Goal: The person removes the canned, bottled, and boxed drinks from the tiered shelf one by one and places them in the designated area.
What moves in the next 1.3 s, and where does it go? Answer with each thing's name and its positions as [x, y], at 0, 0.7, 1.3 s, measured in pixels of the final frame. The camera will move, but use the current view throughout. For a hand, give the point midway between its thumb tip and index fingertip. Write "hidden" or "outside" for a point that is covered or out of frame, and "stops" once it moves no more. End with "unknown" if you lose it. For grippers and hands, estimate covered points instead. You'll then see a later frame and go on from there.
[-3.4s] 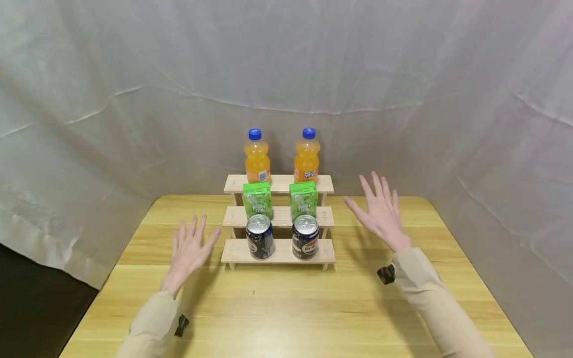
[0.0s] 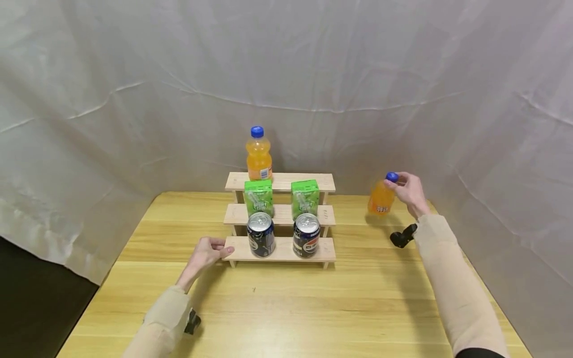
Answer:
orange soda bottle with blue cap: [382, 198] [380, 210] [379, 209]
right hand: [389, 178] [388, 191] [360, 150]

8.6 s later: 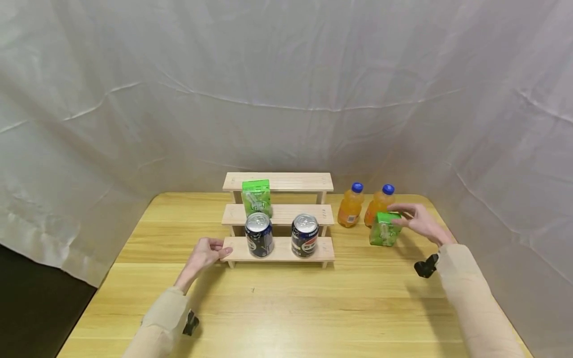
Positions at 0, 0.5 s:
right hand: [390, 213] [344, 178]

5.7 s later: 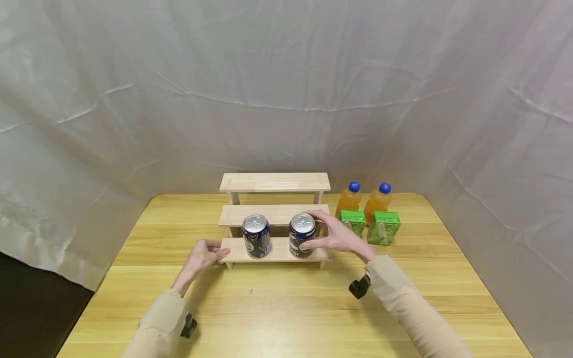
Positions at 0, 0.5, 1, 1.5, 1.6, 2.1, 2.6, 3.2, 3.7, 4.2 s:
dark Pepsi can: [302, 236] [302, 236] [312, 239] [343, 242] [350, 244] [382, 245] [389, 247] stops
right hand: [304, 230] [301, 230] [311, 232] [345, 235] [352, 236] [384, 239] [390, 240] [390, 233] [350, 219] [292, 222]

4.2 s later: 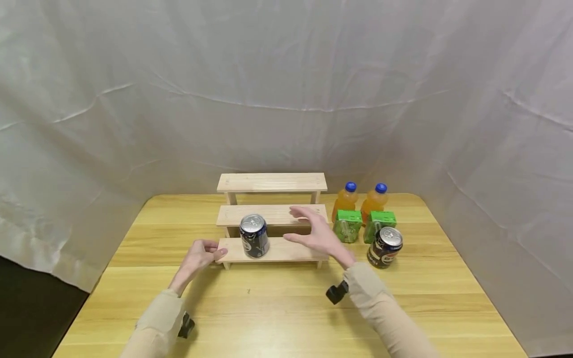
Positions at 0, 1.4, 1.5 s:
dark Pepsi can: [254, 236] [276, 235] [287, 234]
right hand: [289, 222] [275, 227] [287, 225]

